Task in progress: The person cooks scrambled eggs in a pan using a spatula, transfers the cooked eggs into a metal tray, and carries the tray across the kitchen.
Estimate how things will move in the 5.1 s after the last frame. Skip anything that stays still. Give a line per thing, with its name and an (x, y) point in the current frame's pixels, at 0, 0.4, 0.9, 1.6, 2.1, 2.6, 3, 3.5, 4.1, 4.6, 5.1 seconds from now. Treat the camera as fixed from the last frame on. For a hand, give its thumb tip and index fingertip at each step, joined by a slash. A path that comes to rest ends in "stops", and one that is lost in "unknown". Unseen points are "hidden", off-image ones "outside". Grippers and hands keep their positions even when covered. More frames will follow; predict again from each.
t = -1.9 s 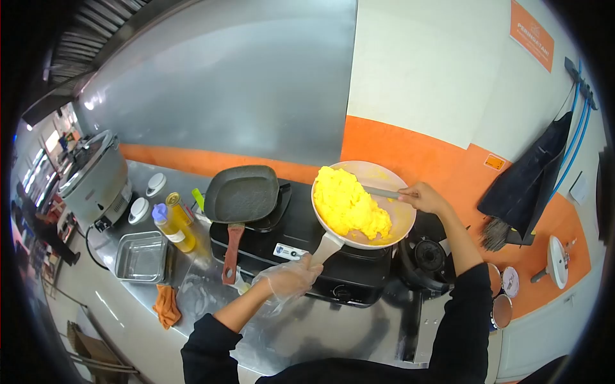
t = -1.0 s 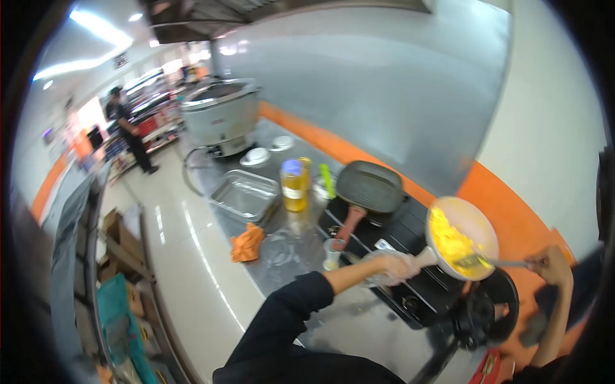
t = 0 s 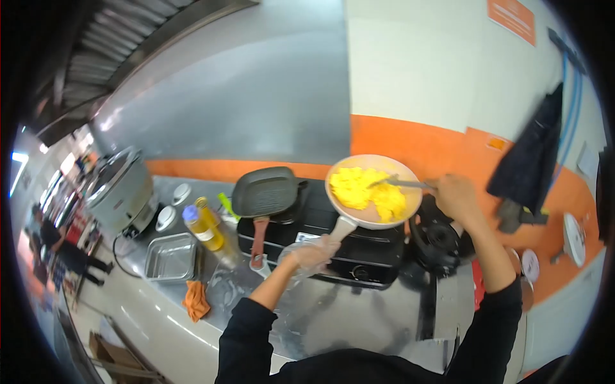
grey slotted spatula: (406, 183) (373, 216) (399, 198) (398, 175) (409, 186) (398, 201) (404, 184) (401, 174) (400, 175) (395, 188) (372, 203)
right hand: (434, 192)/(429, 185) (387, 233)/(387, 231) (417, 207)/(419, 213) (413, 174)/(413, 177) (446, 192)/(441, 181) (421, 210)/(418, 207) (432, 179)/(431, 177) (421, 171)/(422, 168) (413, 177)/(421, 179) (432, 204)/(427, 191) (394, 203)/(395, 202)

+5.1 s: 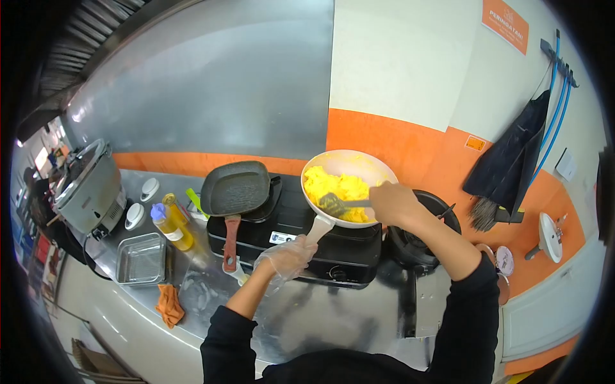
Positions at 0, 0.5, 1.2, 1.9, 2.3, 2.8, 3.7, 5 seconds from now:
grey slotted spatula: (353, 204) (375, 190) (382, 176) (379, 195) (409, 203) (382, 188) (369, 177) (381, 187)
left hand: (313, 247)/(308, 251) (317, 251)/(308, 248) (315, 245)/(308, 242) (314, 254)/(308, 245) (319, 248)/(310, 251) (318, 249)/(309, 249) (313, 256)/(303, 237) (317, 248)/(309, 249)
right hand: (376, 204)/(377, 203) (402, 194)/(400, 193) (392, 176)/(399, 180) (416, 205)/(414, 196) (445, 189)/(437, 182) (403, 197)/(402, 194) (395, 183)/(389, 179) (414, 195)/(414, 195)

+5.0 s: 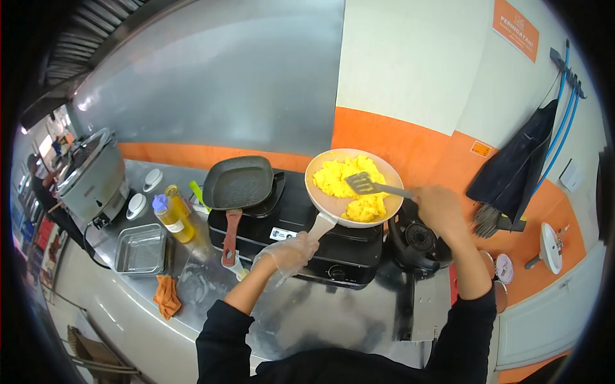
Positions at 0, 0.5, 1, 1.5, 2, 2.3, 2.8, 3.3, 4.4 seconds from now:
grey slotted spatula: (384, 188) (394, 180) (379, 185) (409, 186) (371, 191) (388, 186) (392, 174) (376, 180) (357, 193)
right hand: (418, 197)/(417, 198) (406, 182)/(412, 187) (400, 195)/(397, 185) (450, 188)/(442, 176) (390, 197)/(391, 198) (415, 200)/(414, 198) (411, 177)/(417, 179) (393, 183)/(402, 179) (379, 203)/(381, 208)

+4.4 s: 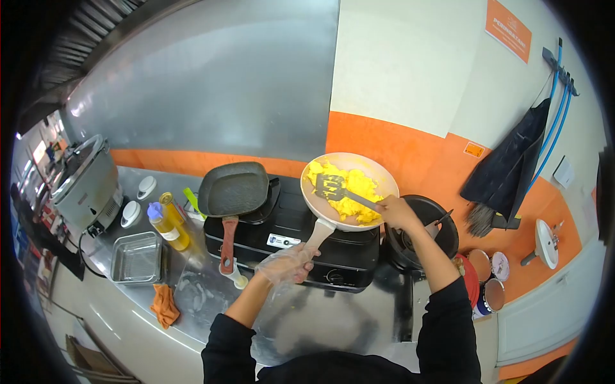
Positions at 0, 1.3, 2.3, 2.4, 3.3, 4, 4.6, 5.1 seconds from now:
grey slotted spatula: (354, 197) (397, 194) (374, 190) (386, 185) (399, 174) (378, 181) (393, 192) (392, 204)
left hand: (312, 248)/(317, 253) (315, 247)/(320, 252) (318, 248)/(309, 241) (317, 247)/(308, 244) (321, 248)/(307, 238) (317, 251)/(304, 240) (320, 249)/(310, 244) (324, 250)/(315, 250)
right hand: (376, 206)/(378, 211) (416, 213)/(414, 214) (407, 178)/(394, 176) (426, 175)/(413, 170) (415, 172)/(415, 169) (391, 185)/(400, 185) (430, 205)/(425, 192) (421, 192)/(412, 190)

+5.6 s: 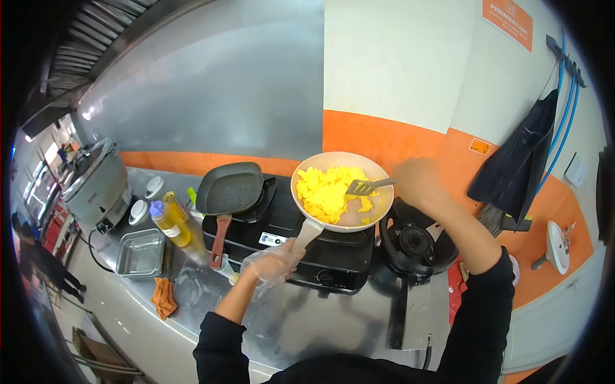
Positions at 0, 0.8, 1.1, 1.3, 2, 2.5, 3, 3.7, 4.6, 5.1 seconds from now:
grey slotted spatula: (375, 184) (356, 176) (363, 187) (362, 198) (351, 201) (384, 194) (372, 178) (358, 200) (359, 195) (384, 168)
left hand: (305, 253)/(296, 241) (299, 239)/(298, 263) (306, 249)/(303, 260) (304, 252)/(299, 262) (307, 253)/(303, 250) (310, 256)/(301, 245) (310, 253)/(301, 246) (310, 253)/(298, 244) (311, 254)/(303, 249) (308, 256)/(295, 244)
right hand: (403, 181)/(404, 182) (373, 174)/(372, 176) (393, 196)/(388, 186) (411, 212)/(396, 196) (376, 195)/(374, 194) (423, 202)/(423, 201) (385, 178)/(391, 182) (397, 221)/(389, 204) (380, 209)/(382, 203) (407, 169)/(405, 166)

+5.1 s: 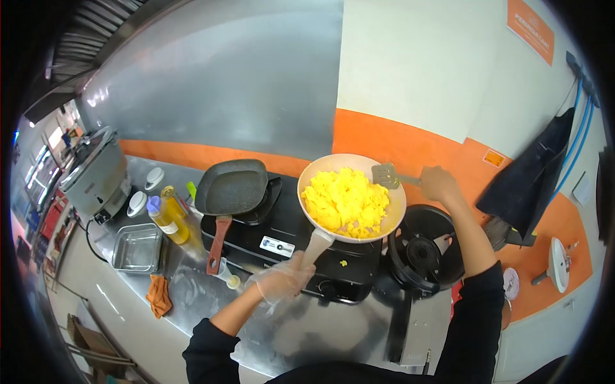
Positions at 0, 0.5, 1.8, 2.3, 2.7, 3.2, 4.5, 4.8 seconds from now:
grey slotted spatula: (399, 178) (367, 179) (368, 207) (380, 228) (415, 237) (401, 184) (398, 215) (359, 216)
left hand: (312, 269)/(299, 253) (314, 269)/(296, 254) (300, 264)/(312, 268) (322, 295)/(326, 302) (331, 295)/(322, 295) (277, 269)/(296, 274) (305, 270)/(311, 267) (306, 269)/(313, 267)
right hand: (424, 181)/(421, 177) (388, 175)/(379, 176) (401, 214)/(395, 208) (413, 249)/(400, 234) (438, 274)/(440, 258) (422, 198)/(420, 194) (446, 219)/(430, 206) (393, 234)/(391, 230)

